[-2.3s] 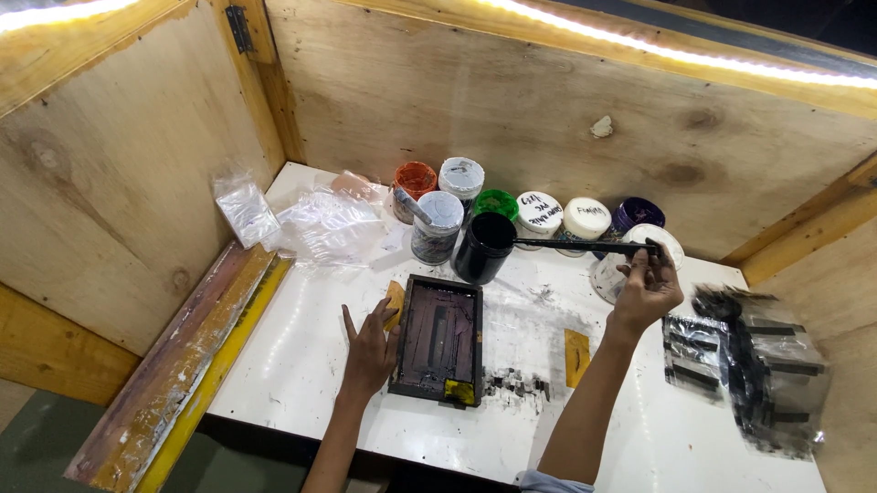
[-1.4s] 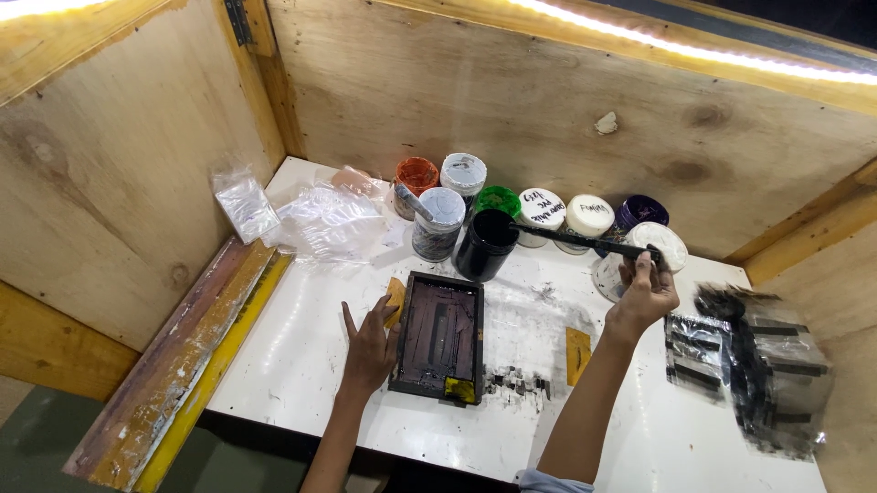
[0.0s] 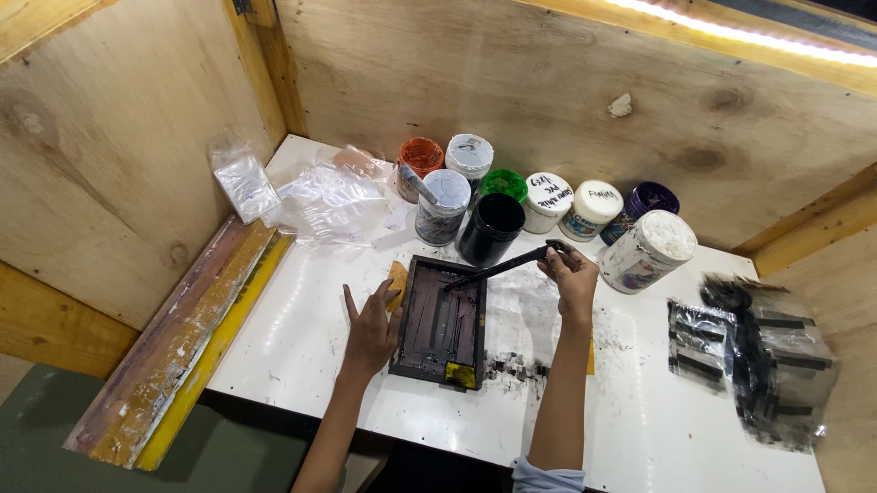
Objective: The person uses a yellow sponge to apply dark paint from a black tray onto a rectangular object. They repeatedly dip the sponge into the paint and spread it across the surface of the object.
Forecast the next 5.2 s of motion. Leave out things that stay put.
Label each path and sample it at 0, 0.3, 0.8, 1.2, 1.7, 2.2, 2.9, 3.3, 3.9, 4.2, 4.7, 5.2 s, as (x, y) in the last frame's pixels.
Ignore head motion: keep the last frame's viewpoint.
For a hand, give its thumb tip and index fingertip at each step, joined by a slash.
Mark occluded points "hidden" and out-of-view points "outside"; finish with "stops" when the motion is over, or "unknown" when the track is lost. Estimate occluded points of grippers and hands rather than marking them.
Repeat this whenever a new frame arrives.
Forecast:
black ink spatula: (504, 266) (503, 266) (504, 266) (503, 266) (508, 266) (534, 253) (546, 223) (519, 230) stops
small yellow sponge squeegee: (460, 374) (460, 374) (460, 374) (460, 374) (460, 374) (460, 374) (460, 374) (460, 374) (459, 375) (459, 372) (457, 313) (451, 282)
left hand: (401, 306)/(396, 282) (401, 306)/(397, 283) (401, 305)/(397, 283) (401, 306)/(396, 282) (401, 306)/(396, 281) (400, 306)/(395, 282) (401, 306)/(396, 283) (401, 306)/(397, 283) (401, 310)/(394, 283) (403, 311)/(394, 285) (436, 371)/(401, 315) (443, 378)/(410, 318)
right hand: (548, 249)/(555, 240) (546, 248)/(553, 239) (549, 248)/(556, 240) (548, 248)/(555, 240) (555, 250)/(562, 243) (584, 251)/(588, 248) (590, 237)/(608, 227) (539, 240)/(555, 213) (465, 394)/(462, 361) (465, 389)/(463, 365) (464, 322)/(463, 311) (454, 289)/(452, 276)

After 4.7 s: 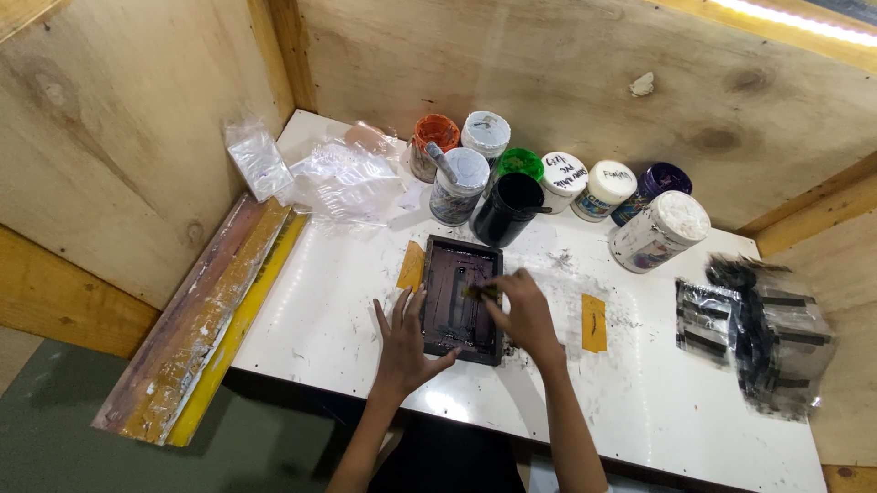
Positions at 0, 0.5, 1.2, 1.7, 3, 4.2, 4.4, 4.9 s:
small yellow sponge squeegee: (478, 292) (469, 260) (460, 268) (459, 276) (455, 314) (466, 265) (464, 263) (458, 289)
right hand: (486, 300)/(485, 289) (472, 268)/(470, 255) (472, 280)/(467, 268) (473, 288)/(465, 277) (471, 326)/(461, 317) (479, 267)/(477, 256) (474, 265)/(470, 256) (480, 298)/(464, 286)

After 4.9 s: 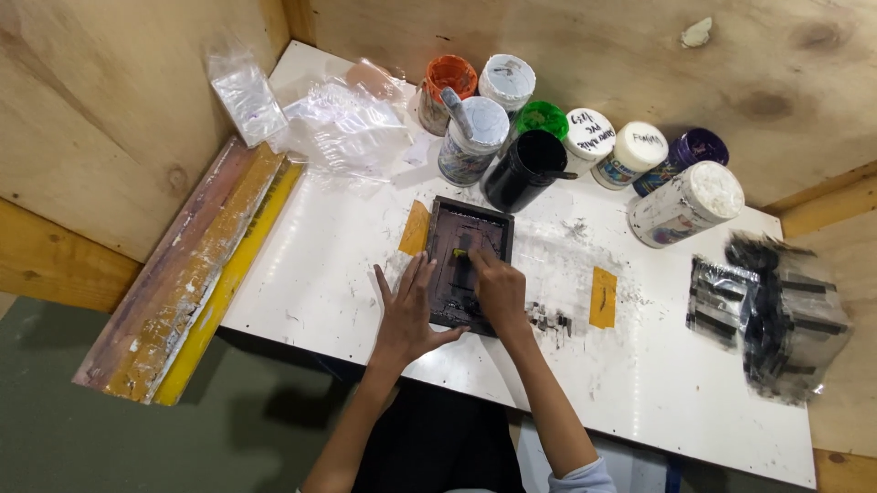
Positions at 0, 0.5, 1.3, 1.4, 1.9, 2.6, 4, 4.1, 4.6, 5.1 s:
black rectangular screen-printing frame: (466, 267) (466, 267) (466, 267) (466, 267) (466, 267) (390, 249) (493, 275) stops
small yellow sponge squeegee: (462, 256) (454, 289) (456, 297) (472, 277) (528, 244) (543, 241) (588, 241) (587, 240) (518, 244) (497, 244)
left hand: (468, 327)/(438, 265) (465, 329)/(438, 266) (466, 329)/(439, 266) (466, 330)/(438, 265) (459, 329)/(431, 298) (387, 330)/(329, 271) (491, 332)/(463, 323) stops
right hand: (485, 268)/(469, 254) (476, 306)/(463, 287) (475, 312)/(468, 295) (486, 288)/(485, 280) (529, 253)/(529, 243) (545, 251)/(543, 243) (588, 252)/(590, 238) (588, 249)/(587, 238) (526, 249)/(530, 242) (510, 248)/(505, 242)

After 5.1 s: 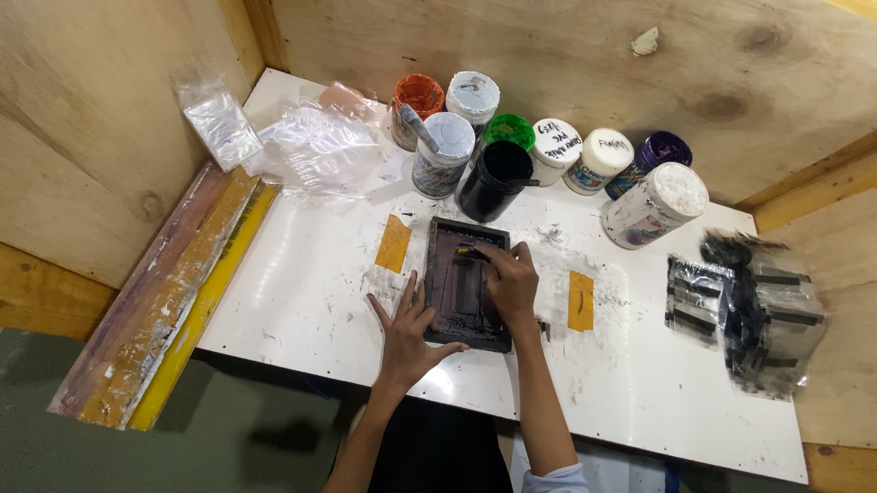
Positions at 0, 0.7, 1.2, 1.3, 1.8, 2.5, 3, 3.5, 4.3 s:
small yellow sponge squeegee: (470, 252) (471, 252) (467, 249) (466, 251) (463, 276) (463, 319) (467, 245) (460, 266) (458, 314)
right hand: (483, 255)/(477, 250) (489, 257)/(479, 250) (485, 254)/(475, 247) (483, 255)/(473, 249) (482, 286)/(471, 276) (486, 327)/(473, 319) (477, 252)/(474, 240) (478, 277)/(469, 268) (478, 324)/(464, 315)

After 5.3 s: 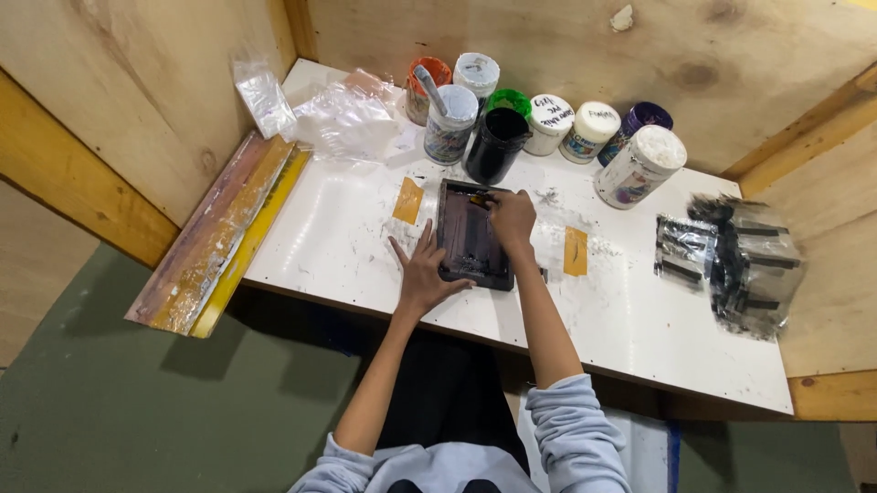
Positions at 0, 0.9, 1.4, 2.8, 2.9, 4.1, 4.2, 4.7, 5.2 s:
black rectangular screen-printing frame: (476, 234) (475, 229) (477, 230) (502, 225) (503, 226) (506, 233) stops
small yellow sponge squeegee: (481, 200) (469, 243) (476, 264) (581, 209) (577, 209) (505, 215) (504, 215) (510, 212) (514, 212)
left hand: (474, 280)/(448, 260) (475, 276)/(450, 260) (475, 276)/(448, 267) (498, 274)/(472, 265) (499, 274)/(472, 267) (508, 284)/(479, 243) (508, 284)/(480, 247) (505, 281)/(487, 245) (503, 284)/(489, 260)
right hand: (490, 201)/(491, 195) (486, 250)/(476, 242) (487, 264)/(481, 261) (587, 216)/(582, 206) (578, 216)/(577, 205) (518, 218)/(513, 213) (518, 218)/(513, 212) (521, 217)/(517, 213) (525, 215)/(524, 213)

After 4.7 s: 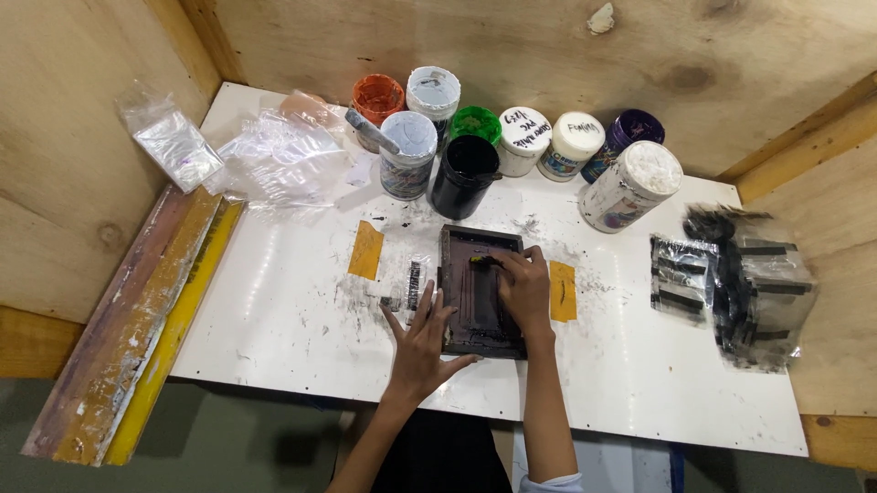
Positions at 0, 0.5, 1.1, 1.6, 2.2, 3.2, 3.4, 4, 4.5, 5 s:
black rectangular screen-printing frame: (481, 292) (485, 291) (485, 293) (485, 293) (483, 292) (483, 296) (487, 295) (485, 293) (485, 301) (426, 285)
small yellow sponge squeegee: (482, 260) (488, 259) (488, 261) (485, 259) (479, 272) (483, 306) (489, 256) (478, 307) (527, 311) (590, 316)
left hand: (481, 352)/(456, 310) (480, 354)/(460, 326) (479, 355)/(458, 336) (475, 355)/(455, 337) (476, 353)/(455, 334) (474, 355)/(453, 332) (474, 356)/(453, 333) (474, 354)/(454, 332) (475, 354)/(454, 340) (387, 347)/(378, 341)
right hand: (496, 265)/(491, 260) (501, 263)/(499, 260) (499, 263)/(497, 260) (497, 261)/(493, 260) (495, 278)/(486, 273) (503, 311)/(495, 304) (505, 260)/(502, 250) (499, 316)/(485, 308) (538, 325)/(535, 317) (588, 329)/(590, 316)

